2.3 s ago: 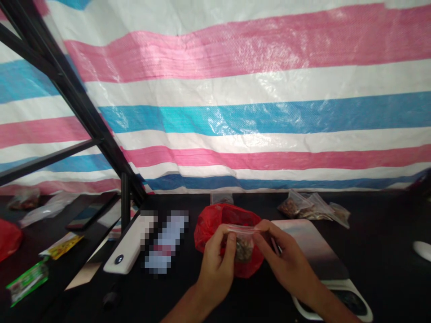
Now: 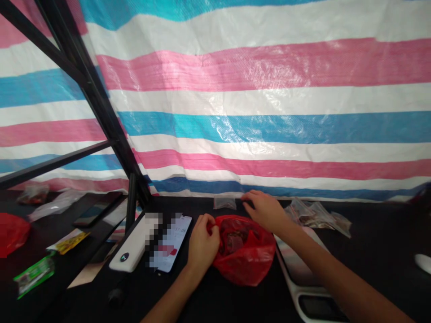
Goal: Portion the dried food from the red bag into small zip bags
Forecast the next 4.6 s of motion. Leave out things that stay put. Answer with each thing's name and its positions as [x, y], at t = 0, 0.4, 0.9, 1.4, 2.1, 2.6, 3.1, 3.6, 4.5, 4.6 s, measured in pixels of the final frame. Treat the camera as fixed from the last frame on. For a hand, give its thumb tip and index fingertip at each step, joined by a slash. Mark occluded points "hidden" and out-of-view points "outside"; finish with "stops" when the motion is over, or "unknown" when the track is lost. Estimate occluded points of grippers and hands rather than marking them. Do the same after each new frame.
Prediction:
small clear zip bag: [225, 203] [224, 192] [209, 222] [212, 225] [199, 220] [199, 221] [228, 235] [215, 224] [260, 283] [255, 274]
red plastic bag of dried food: [243, 249] [241, 250] [239, 252] [242, 252] [235, 235] [234, 237] [241, 234] [243, 242] stops
small clear plastic scoop cup: [234, 242] [234, 243] [235, 245] [249, 229] [250, 216] [246, 229] [247, 219] [247, 234] [253, 216] [257, 214]
left hand: [211, 228]/[216, 229] [216, 222]/[217, 216] [210, 215]/[211, 209] [217, 235]/[214, 215] [204, 219]/[202, 206] [208, 222]/[201, 205] [227, 239]/[232, 220] [216, 230]/[216, 212] [254, 292]/[264, 282] [250, 277]/[257, 273]
right hand: [246, 204]/[241, 202] [227, 197]/[226, 195] [237, 242]/[231, 237] [251, 235]/[246, 225] [253, 220]/[247, 207] [249, 232]/[242, 223] [250, 225]/[242, 212] [250, 240]/[245, 231] [256, 218]/[251, 214] [259, 217]/[254, 213]

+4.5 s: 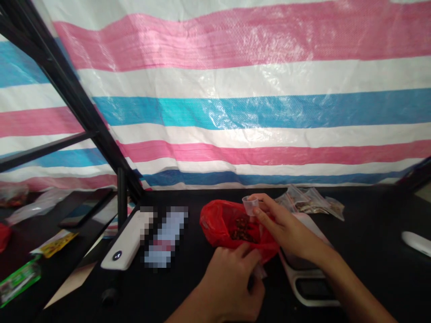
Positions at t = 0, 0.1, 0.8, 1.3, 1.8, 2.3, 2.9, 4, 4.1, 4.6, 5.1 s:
small clear zip bag: [259, 272] [253, 263] [226, 237] [222, 230] [225, 232] [214, 224] [226, 228] [227, 229] [228, 231] [219, 226] [214, 221]
red plastic bag of dried food: [238, 230] [241, 231] [248, 230] [249, 223] [253, 227] [246, 226] stops
small clear plastic scoop cup: [251, 205] [254, 204] [247, 226] [247, 235] [250, 226] [240, 228] [234, 224] [233, 223] [234, 226] [250, 222] [247, 224]
left hand: [252, 280]/[262, 269] [248, 266]/[255, 261] [242, 244]/[233, 230] [232, 236]/[225, 224] [232, 240]/[230, 226] [227, 225]/[219, 212] [224, 231]/[225, 205] [232, 232]/[232, 216] [231, 231]/[232, 216] [227, 227]/[222, 220] [226, 225]/[222, 217]
right hand: [254, 208]/[248, 204] [256, 207]/[251, 203] [249, 226]/[244, 232] [251, 241]/[244, 235] [254, 230]/[244, 224] [245, 229]/[241, 225] [238, 229]/[228, 215] [241, 232]/[233, 225] [238, 232]/[234, 225] [257, 223]/[247, 221] [258, 229]/[240, 220]

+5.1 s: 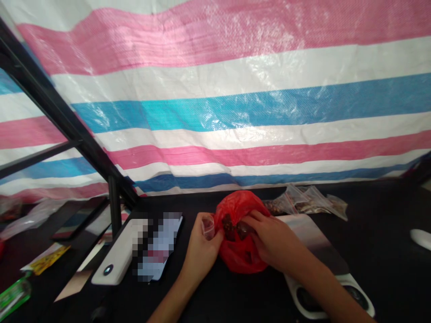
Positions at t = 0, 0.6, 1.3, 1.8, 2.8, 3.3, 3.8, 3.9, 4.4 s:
small clear zip bag: [208, 228] [209, 230] [208, 229] [206, 227] [217, 237] [212, 236] [204, 230] [198, 229] [199, 230]
small clear plastic scoop cup: [244, 229] [236, 235] [231, 235] [227, 225] [221, 229] [237, 225] [244, 229] stops
left hand: [221, 231]/[217, 223] [219, 236]/[217, 224] [220, 237]/[215, 225] [212, 227]/[213, 221] [225, 231]/[222, 231] [222, 234]/[214, 235] [218, 239]/[207, 227] [211, 236]/[204, 224] [219, 230]/[207, 223]
right hand: [255, 234]/[237, 224] [245, 238]/[231, 228] [239, 241]/[225, 228] [232, 233]/[222, 222] [237, 235]/[216, 231] [250, 229]/[229, 219] [252, 233]/[240, 230] [253, 238]/[238, 235] [223, 258]/[216, 249]

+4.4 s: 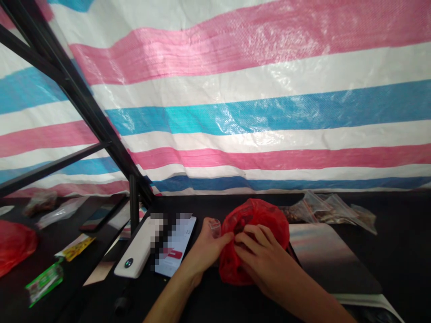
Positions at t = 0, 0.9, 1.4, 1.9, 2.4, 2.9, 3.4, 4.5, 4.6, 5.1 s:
small clear zip bag: [215, 231] [218, 230] [219, 229] [218, 226] [232, 238] [233, 237] [227, 234] [216, 225] [217, 226] [221, 228]
red plastic bag of dried food: [253, 239] [251, 247] [258, 246] [255, 244] [257, 245] [257, 245] [257, 245] [255, 235] stops
small clear plastic scoop cup: [257, 234] [254, 232] [252, 230] [249, 228] [235, 233] [235, 233] [246, 223] [261, 230] [260, 230] [257, 233]
left hand: [235, 231]/[222, 224] [227, 240]/[226, 232] [232, 236]/[228, 228] [230, 227]/[224, 224] [239, 236]/[241, 227] [237, 238]/[237, 231] [233, 230]/[230, 231] [221, 233]/[219, 221] [223, 234]/[221, 221] [233, 240]/[225, 223]
right hand: [238, 260]/[231, 251] [270, 244]/[247, 225] [261, 242]/[243, 233] [253, 233]/[248, 222] [251, 238]/[229, 227] [249, 238]/[229, 229] [251, 230]/[241, 218] [270, 236]/[257, 226] [270, 238]/[257, 228] [267, 238]/[253, 227]

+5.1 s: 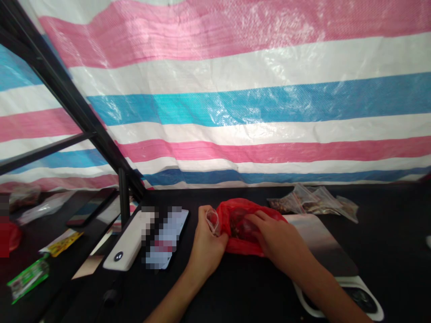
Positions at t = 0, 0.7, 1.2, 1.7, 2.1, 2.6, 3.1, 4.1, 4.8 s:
small clear zip bag: [213, 222] [213, 223] [209, 223] [208, 220] [219, 226] [224, 233] [214, 226] [212, 223] [208, 223]
red plastic bag of dried food: [247, 227] [247, 229] [244, 229] [242, 228] [251, 232] [251, 232] [238, 236] [235, 230] [230, 229]
small clear plastic scoop cup: [248, 225] [254, 224] [247, 232] [241, 228] [239, 215] [230, 225] [237, 238] [242, 217] [242, 224]
left hand: [224, 233]/[217, 217] [224, 231]/[220, 212] [229, 226]/[223, 212] [226, 228]/[218, 207] [231, 227]/[228, 221] [230, 230]/[231, 223] [216, 229]/[218, 222] [219, 221]/[210, 212] [212, 222]/[210, 214]
right hand: [258, 230]/[245, 219] [269, 232]/[250, 222] [264, 238]/[241, 225] [249, 233]/[239, 221] [244, 222]/[234, 207] [243, 230]/[224, 220] [245, 235]/[230, 227] [256, 222]/[238, 209] [257, 223]/[237, 216]

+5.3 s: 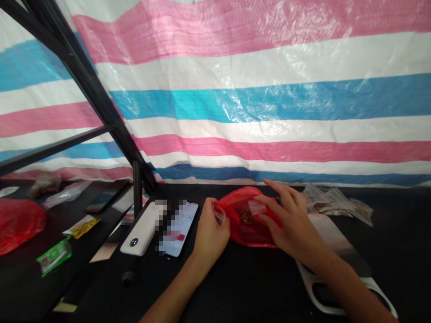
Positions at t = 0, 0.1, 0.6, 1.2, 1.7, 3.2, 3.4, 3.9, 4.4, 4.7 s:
small clear zip bag: [220, 214] [219, 214] [223, 228] [230, 223] [229, 220] [224, 229] [220, 214] [237, 226] [238, 228] [234, 226]
red plastic bag of dried food: [248, 217] [248, 216] [252, 213] [250, 211] [244, 212] [243, 211] [244, 209] [252, 210] stops
small clear plastic scoop cup: [257, 207] [258, 207] [256, 215] [257, 218] [250, 223] [247, 222] [251, 213] [241, 219] [267, 198] [262, 219]
left hand: [224, 216]/[222, 206] [225, 217]/[222, 208] [226, 226]/[230, 215] [231, 218]/[236, 215] [236, 217]/[226, 211] [231, 217]/[224, 209] [231, 210]/[224, 203] [245, 227]/[240, 204] [248, 229]/[239, 204] [243, 226]/[235, 206]
right hand: [265, 211]/[254, 198] [264, 214]/[252, 200] [261, 219]/[252, 210] [264, 220]/[254, 212] [256, 225]/[246, 218] [256, 224]/[248, 216] [261, 216]/[253, 207] [257, 225]/[233, 215] [277, 206]/[260, 193] [272, 218]/[253, 215]

